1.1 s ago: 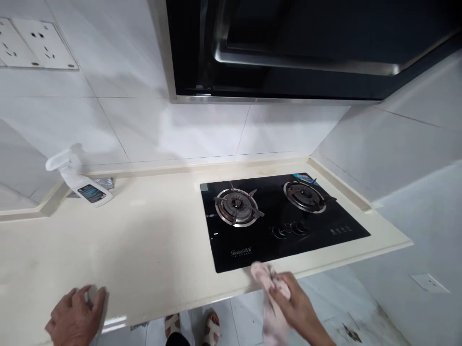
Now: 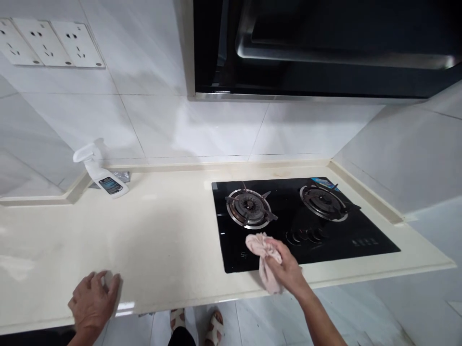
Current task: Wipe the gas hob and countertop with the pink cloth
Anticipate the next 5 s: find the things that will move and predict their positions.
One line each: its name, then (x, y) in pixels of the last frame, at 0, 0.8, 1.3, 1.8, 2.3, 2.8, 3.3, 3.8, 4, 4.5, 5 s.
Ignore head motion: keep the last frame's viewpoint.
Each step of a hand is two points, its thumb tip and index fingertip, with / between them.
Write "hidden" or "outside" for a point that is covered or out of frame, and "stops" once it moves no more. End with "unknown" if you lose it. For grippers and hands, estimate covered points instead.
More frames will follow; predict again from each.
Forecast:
pink cloth: (266, 258) (268, 344) (324, 340) (301, 293) (284, 261) (217, 258) (308, 258) (220, 272) (188, 269) (180, 266) (198, 233)
left hand: (115, 273)/(107, 274) (115, 273)/(107, 273) (117, 272)/(107, 272) (114, 272)/(106, 271) (115, 273)/(106, 272) (112, 275)/(106, 271) (116, 272)/(107, 271) (115, 275)/(108, 274) (113, 276)/(107, 275) (191, 290)/(186, 258) (217, 246)/(216, 231)
right hand: (266, 256)/(261, 245) (252, 339)/(250, 341) (335, 318)/(318, 318) unknown

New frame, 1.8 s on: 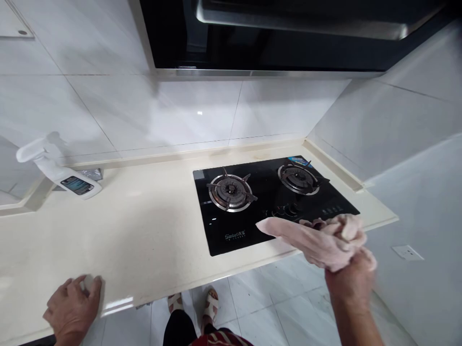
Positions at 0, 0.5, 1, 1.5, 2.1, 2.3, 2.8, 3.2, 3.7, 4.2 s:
pink cloth: (279, 264) (265, 238) (202, 246) (285, 233) (206, 258) (173, 260) (165, 259) (181, 224) (180, 182) (178, 219)
left hand: (94, 277)/(86, 277) (95, 278)/(86, 278) (92, 280)/(85, 277) (96, 276)/(87, 277) (95, 280)/(88, 280) (93, 281)/(87, 280) (178, 279)/(170, 250) (201, 235)/(199, 220) (194, 181)/(190, 174) (192, 227)/(189, 217)

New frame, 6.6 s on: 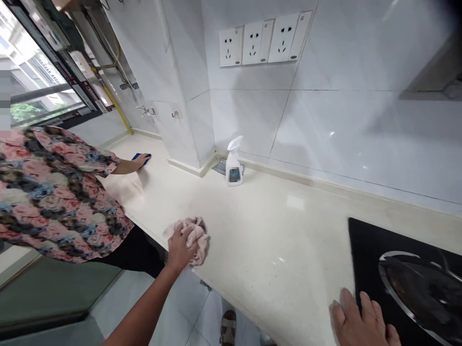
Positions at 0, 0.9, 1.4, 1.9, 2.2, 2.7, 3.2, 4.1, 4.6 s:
pink cloth: (191, 240) (306, 341) (191, 258) outside (294, 342) (211, 274) (265, 314) (196, 262) (293, 332)
left hand: (194, 241)/(193, 229) outside (187, 267)/(195, 258) outside outside (210, 287)/(218, 279) outside/(276, 331) (189, 272)/(198, 264) outside
right hand: (336, 306)/(342, 290) (342, 305)/(348, 291) (342, 304)/(347, 290) (342, 302)/(347, 289) (343, 306)/(347, 291) (343, 305)/(346, 291) (342, 305)/(346, 291) (343, 305)/(346, 291) (352, 304)/(340, 285)

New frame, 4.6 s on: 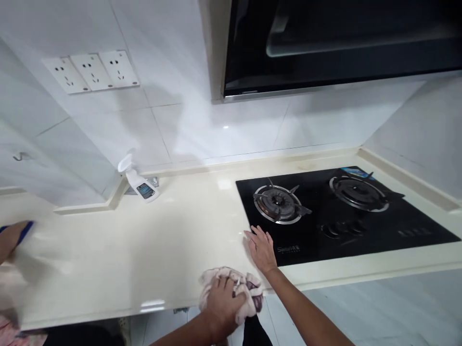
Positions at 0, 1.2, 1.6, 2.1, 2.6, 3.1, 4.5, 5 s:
pink cloth: (235, 290) (230, 263) (251, 235) (230, 192) (228, 228) stops
left hand: (245, 315)/(246, 297) (198, 257)/(199, 247) (198, 257)/(199, 247) (199, 258)/(200, 249) (195, 251)/(194, 247) (190, 243)/(194, 260) (227, 265)/(209, 242) (193, 241)/(201, 240)
right hand: (252, 241)/(245, 234) (233, 288)/(231, 274) (251, 237)/(251, 232) (229, 190)/(230, 189) (237, 233)/(235, 226) (257, 226)/(243, 219) (234, 246)/(214, 243) (231, 243)/(214, 239)

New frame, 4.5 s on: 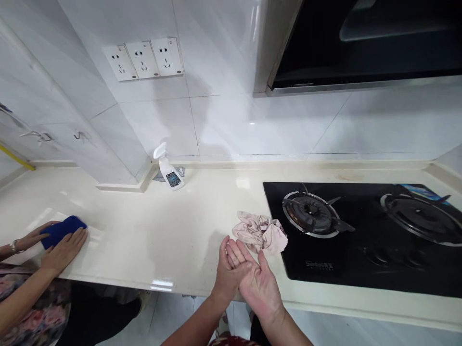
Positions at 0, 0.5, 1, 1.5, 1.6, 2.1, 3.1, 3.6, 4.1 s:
pink cloth: (260, 233) (260, 233) (260, 233) (258, 229) (258, 229) (249, 230) (265, 189) (253, 192) (235, 205)
left hand: (252, 265)/(231, 238) (217, 235)/(223, 234) (237, 254)/(235, 234) (191, 270)/(191, 259) stops
right hand: (260, 247)/(239, 240) (257, 243)/(239, 237) (258, 240)/(239, 234) (249, 240)/(245, 235) (246, 240)/(242, 236) (270, 220)/(273, 215) (271, 174)/(271, 172) (246, 190)/(247, 186) (228, 204)/(230, 200)

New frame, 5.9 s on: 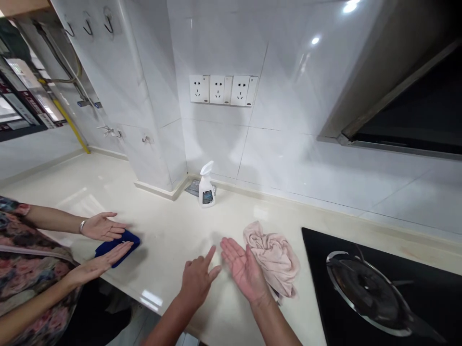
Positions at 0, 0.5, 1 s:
pink cloth: (273, 259) (258, 275) hidden
left hand: (217, 269)/(215, 255) (206, 294)/(209, 285) (206, 297)/(208, 286)
right hand: (248, 245)/(230, 241) (247, 285)/(245, 272) unknown

